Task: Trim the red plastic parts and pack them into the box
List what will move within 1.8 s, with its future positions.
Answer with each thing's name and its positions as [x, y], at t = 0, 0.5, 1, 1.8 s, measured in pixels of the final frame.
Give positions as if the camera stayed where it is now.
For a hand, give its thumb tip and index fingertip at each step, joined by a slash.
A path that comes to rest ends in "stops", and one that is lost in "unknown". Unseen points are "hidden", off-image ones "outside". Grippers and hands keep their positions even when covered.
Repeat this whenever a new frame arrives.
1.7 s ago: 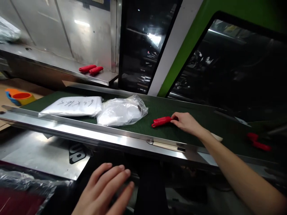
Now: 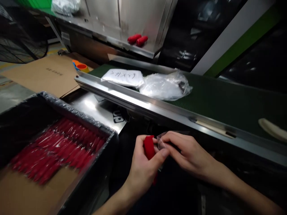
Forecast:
red plastic part: [151, 154] [154, 165] [150, 152] [175, 156]
small clear plastic bag: [161, 141] [161, 154] [163, 157] [161, 160]
left hand: [165, 150]/[154, 144] [168, 158]/[156, 153] [156, 154]/[153, 144] [157, 147]/[156, 150]
right hand: [165, 145]/[162, 147] [166, 155]/[161, 153] [172, 153]/[167, 147] [191, 178]/[188, 173]

